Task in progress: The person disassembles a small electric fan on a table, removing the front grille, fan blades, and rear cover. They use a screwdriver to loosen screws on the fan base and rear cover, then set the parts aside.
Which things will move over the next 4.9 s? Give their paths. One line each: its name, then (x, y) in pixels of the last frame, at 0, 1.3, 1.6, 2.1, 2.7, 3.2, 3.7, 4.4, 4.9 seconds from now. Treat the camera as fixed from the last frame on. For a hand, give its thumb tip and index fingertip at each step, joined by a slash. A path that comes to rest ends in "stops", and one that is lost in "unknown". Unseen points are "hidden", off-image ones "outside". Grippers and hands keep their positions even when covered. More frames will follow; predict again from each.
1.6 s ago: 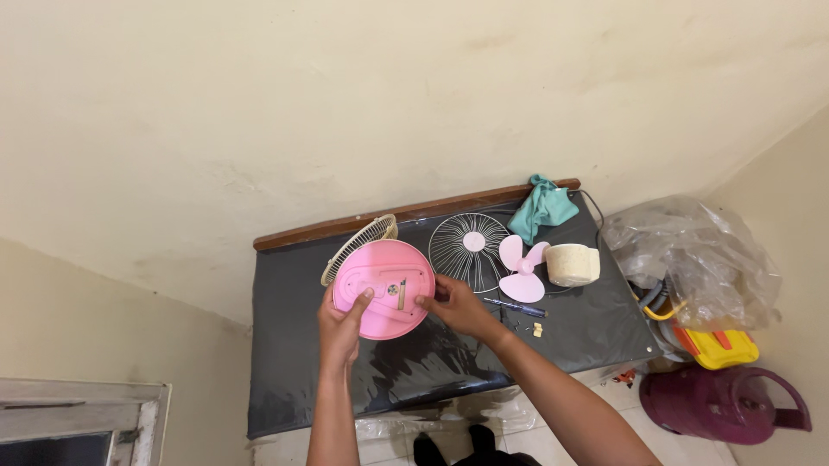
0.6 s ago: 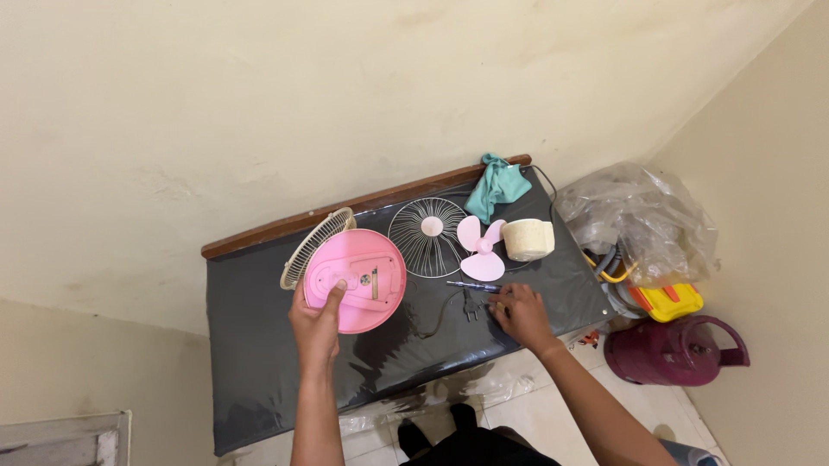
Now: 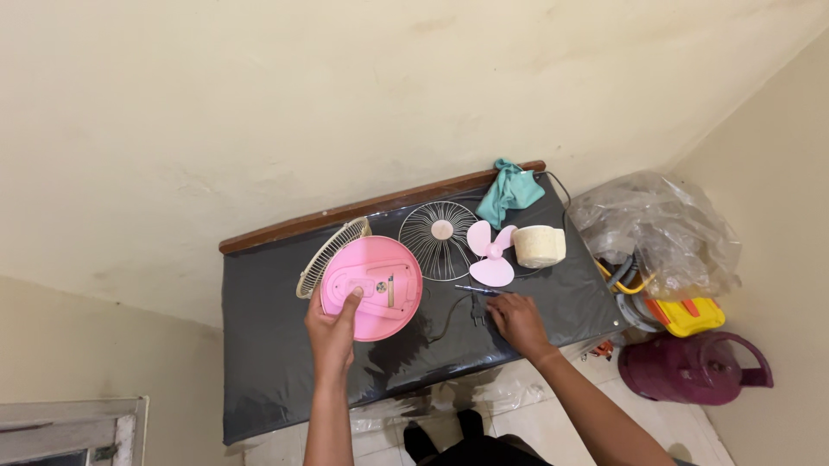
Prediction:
left hand: (358, 289)/(343, 272) (359, 293)/(344, 270) (357, 294)/(345, 271) (358, 290)/(346, 266) (359, 289)/(345, 269) (358, 288)/(345, 267) (362, 284)/(345, 266) (364, 282)/(333, 255) (363, 281)/(329, 254)
right hand: (489, 309)/(489, 303) (349, 295)/(345, 284) (349, 297)/(344, 287) (347, 289)/(349, 282) (350, 291)/(344, 283) (348, 285)/(343, 280) (372, 278)/(368, 265) (489, 297)/(484, 282) (490, 304)/(488, 291)

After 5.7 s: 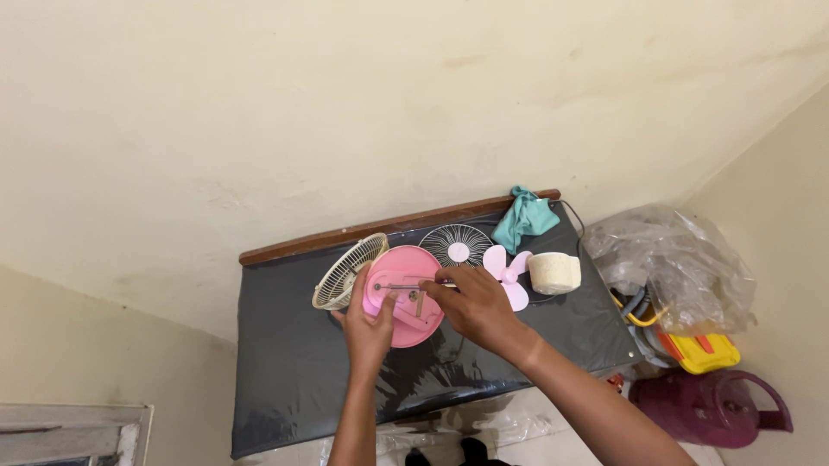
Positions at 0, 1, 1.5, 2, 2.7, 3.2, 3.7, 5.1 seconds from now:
blue-handled screwdriver: (422, 286) (402, 286) (385, 283) (379, 286) (379, 281) (380, 282) (377, 280) (373, 278)
right hand: (439, 297)/(423, 284) (412, 294)/(422, 289) (409, 288)/(410, 277) (403, 291)/(413, 285) (406, 294)/(404, 270) (408, 294)/(403, 270) (405, 287)/(408, 277) (408, 283)/(405, 276)

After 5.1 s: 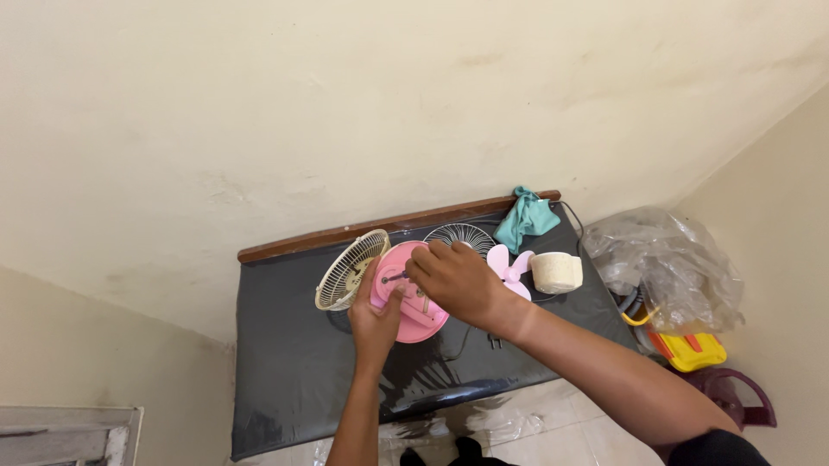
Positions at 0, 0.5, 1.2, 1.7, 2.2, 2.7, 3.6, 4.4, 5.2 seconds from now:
blue-handled screwdriver: (404, 274) (404, 277) (409, 283) (404, 281) (404, 283) (402, 286) (401, 289) (399, 289) (481, 291)
right hand: (425, 281)/(423, 274) (425, 286)/(421, 276) (424, 297)/(426, 288) (427, 293)/(425, 284) (428, 290)/(422, 277) (425, 295)/(424, 285) (402, 301)/(424, 297) (406, 299)/(416, 296) (479, 299)/(480, 283)

